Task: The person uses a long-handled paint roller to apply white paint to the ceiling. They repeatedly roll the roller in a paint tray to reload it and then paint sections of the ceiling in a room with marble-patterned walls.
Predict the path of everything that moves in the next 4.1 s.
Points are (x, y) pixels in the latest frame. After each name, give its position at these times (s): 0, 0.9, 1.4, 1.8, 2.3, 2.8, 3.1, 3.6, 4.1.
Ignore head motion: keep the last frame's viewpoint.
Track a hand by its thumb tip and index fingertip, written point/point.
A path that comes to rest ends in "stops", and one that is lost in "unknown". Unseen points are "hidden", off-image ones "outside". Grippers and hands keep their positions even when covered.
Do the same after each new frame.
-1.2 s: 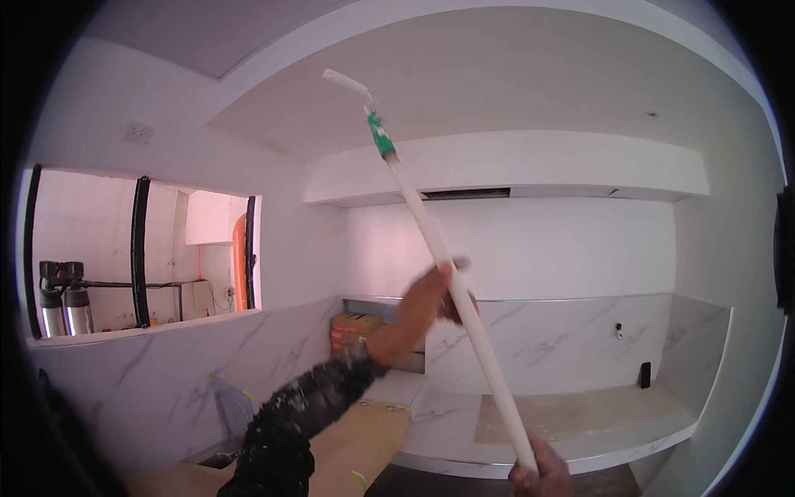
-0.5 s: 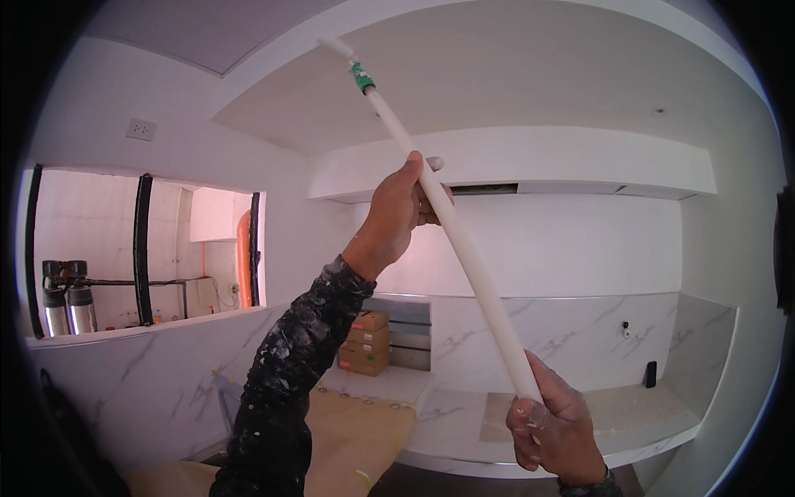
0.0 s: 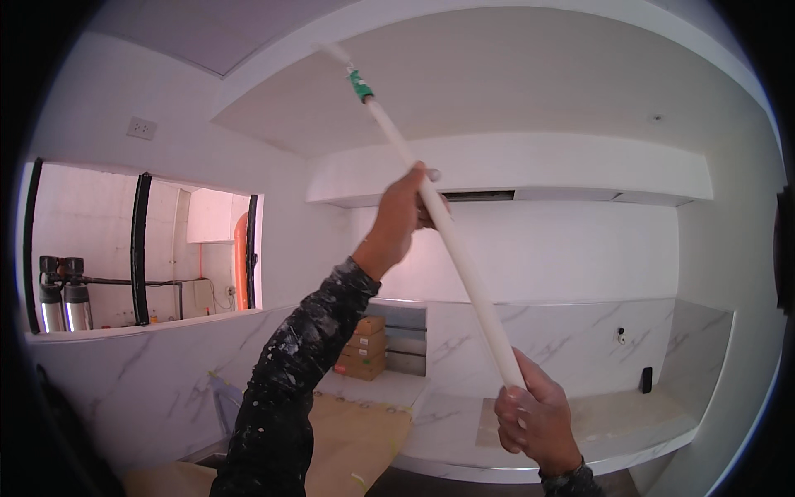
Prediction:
long-handled paint roller with green grip: (368, 98) (402, 481) outside outside outside outside outside outside (670, 449)
left hand: (416, 163)/(438, 180) outside outside outside outside outside outside (664, 488)/(661, 496) (695, 439)/(693, 444)
right hand: (508, 388)/(503, 354) outside outside unknown

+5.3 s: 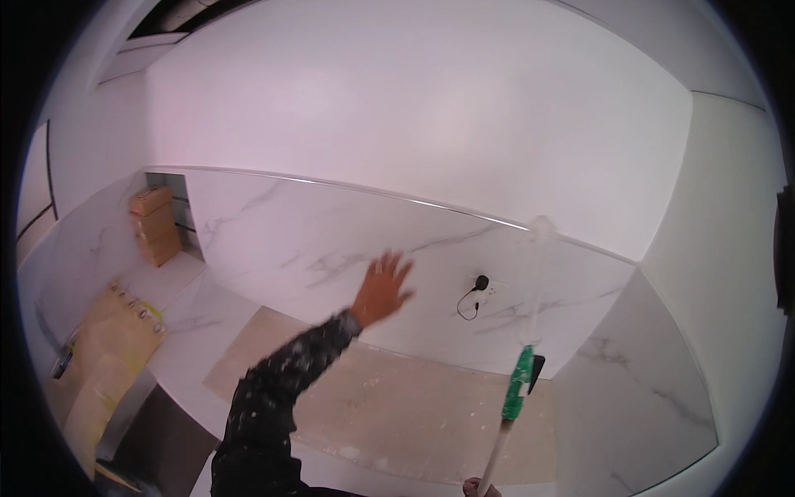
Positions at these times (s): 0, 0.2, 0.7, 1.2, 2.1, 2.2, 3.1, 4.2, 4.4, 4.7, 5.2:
long-handled paint roller with green grip: (508, 420) (536, 422) (534, 429) (502, 425) (447, 413) (445, 416) (327, 467) outside outside (183, 488) outside
left hand: (412, 293)/(409, 262) (442, 187)/(428, 150) (446, 176)/(430, 137) (393, 326)/(403, 313) outside outside unknown
right hand: (467, 484)/(466, 484) (475, 479)/(474, 480) (476, 478)/(475, 481) (473, 477)/(473, 481) (489, 488)/(488, 486) (487, 491)/(486, 489) outside outside outside unknown

